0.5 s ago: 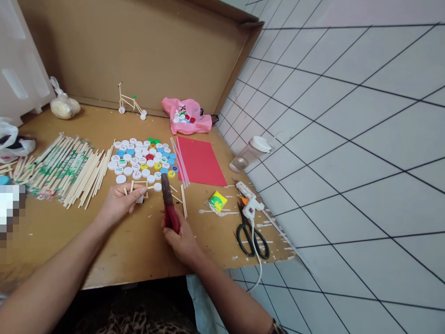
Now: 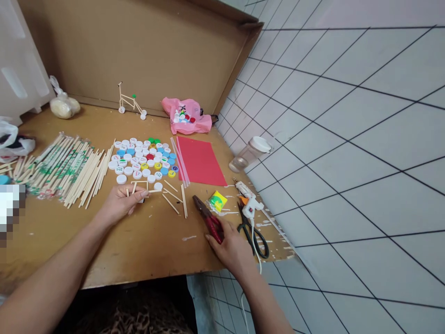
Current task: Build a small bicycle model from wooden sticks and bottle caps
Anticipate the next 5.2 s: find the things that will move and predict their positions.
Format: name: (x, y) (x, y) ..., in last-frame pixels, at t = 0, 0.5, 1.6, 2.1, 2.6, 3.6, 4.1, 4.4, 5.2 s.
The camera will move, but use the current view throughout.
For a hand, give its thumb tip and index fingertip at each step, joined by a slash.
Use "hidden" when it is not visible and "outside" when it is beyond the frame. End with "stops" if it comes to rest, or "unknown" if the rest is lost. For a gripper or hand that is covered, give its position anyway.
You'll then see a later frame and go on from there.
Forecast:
long black strip: hidden (118, 191) (118, 191) (134, 197) (131, 195) (131, 200) (146, 208) (147, 205) (138, 194)
short wooden stick: (154, 191) (159, 209) (153, 212) (151, 207) (151, 204) (154, 201) (155, 205) stops
short wooden stick: (128, 192) (137, 203) hidden (132, 219) stops
short wooden stick: (134, 187) (144, 201) (145, 208) (142, 215) stops
left hand: (152, 192)/(146, 198) (157, 210)/(151, 218) (152, 214)/(141, 220) (130, 193)/(130, 198) (113, 191)/(115, 197) (120, 200)/(118, 204) (143, 203)/(138, 205) (144, 200)/(139, 198) (146, 192)/(141, 194)
right hand: (210, 232)/(211, 215) (215, 219)/(214, 211) (160, 213)/(159, 216) (158, 207)/(158, 210) (157, 204)/(158, 207) (161, 202)/(161, 205) (147, 205)/(144, 193) (150, 203)/(148, 210) (149, 210)/(144, 212)

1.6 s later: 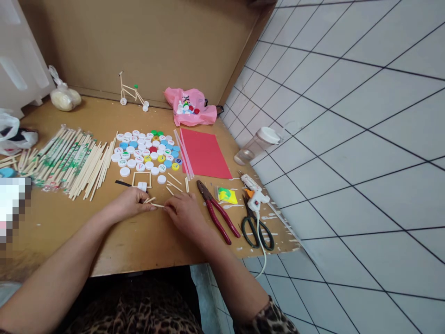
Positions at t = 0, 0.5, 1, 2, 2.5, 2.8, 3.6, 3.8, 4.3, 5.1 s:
long black strip: (123, 184) (139, 190) (135, 188) (136, 193) (151, 200) (153, 198) (143, 187) (142, 199) (140, 194) (143, 202)
short wooden stick: (158, 205) (156, 200) (156, 197) (159, 194) (161, 197) stops
left hand: (157, 207)/(146, 213) (134, 186)/(134, 191) (118, 184)/(120, 190) (125, 193)/(122, 197) (148, 196)/(143, 198) (149, 193)/(144, 191) (151, 184)/(146, 187) (152, 191)/(148, 195) (147, 187)/(146, 190) (149, 194)/(148, 198)
right hand: (164, 206)/(164, 209) (162, 200)/(163, 203) (162, 197)/(163, 200) (165, 195)/(165, 198) (152, 198)/(148, 186) (155, 195)/(153, 203) (154, 203)/(149, 205) (158, 205)/(154, 207) (167, 220)/(167, 222) (129, 255)/(141, 217)

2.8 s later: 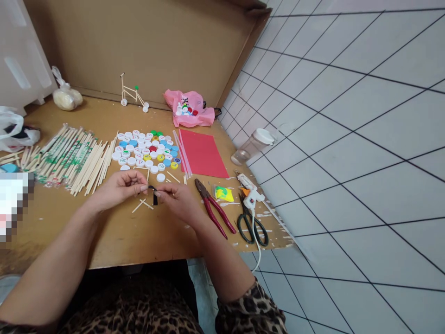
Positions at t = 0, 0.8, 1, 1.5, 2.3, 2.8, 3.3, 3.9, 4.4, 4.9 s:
long black strip: (154, 192) (144, 182) (144, 193) (141, 189) (145, 196) (149, 204) (148, 207) (144, 193) (142, 187) (152, 210)
left hand: (150, 188)/(145, 187) (152, 180)/(147, 183) (153, 186)/(148, 190) (147, 183)/(147, 186) (150, 189)/(149, 194) (157, 201)/(158, 203) (156, 205)/(160, 207) (150, 186)/(148, 190) (149, 179)/(147, 184) (160, 207)/(163, 210)
right hand: (156, 191)/(153, 198) (154, 199)/(150, 201) (158, 202)/(154, 203) (167, 215)/(166, 217) (130, 249)/(141, 212) (186, 248)/(192, 227) (163, 263)/(169, 225) (143, 231)/(144, 233) (136, 207)/(137, 203) (223, 249)/(219, 255)

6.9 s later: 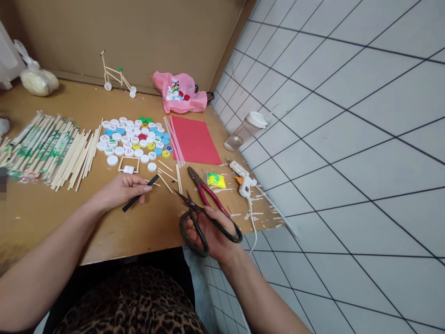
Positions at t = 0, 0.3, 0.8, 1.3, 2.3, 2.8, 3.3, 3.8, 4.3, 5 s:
black scissors: (202, 221) (199, 225) (186, 220) (179, 218) (179, 218) (183, 219) (185, 218) (179, 220) stops
long black strip: (140, 193) (140, 194) (141, 199) (142, 201) (144, 200) stops
left hand: (155, 190)/(147, 196) (156, 189)/(151, 195) (159, 195)/(160, 199) (160, 196)/(161, 201) (161, 198)/(162, 203) (161, 200)/(152, 209) (160, 197)/(153, 206) stops
right hand: (200, 203)/(184, 200) (187, 213)/(175, 210) (182, 222)/(167, 204) (174, 219)/(160, 200) (176, 219)/(163, 210) (177, 220)/(165, 213) (181, 220)/(170, 209) (176, 223)/(165, 211) (174, 223)/(162, 211) (174, 224)/(162, 215)

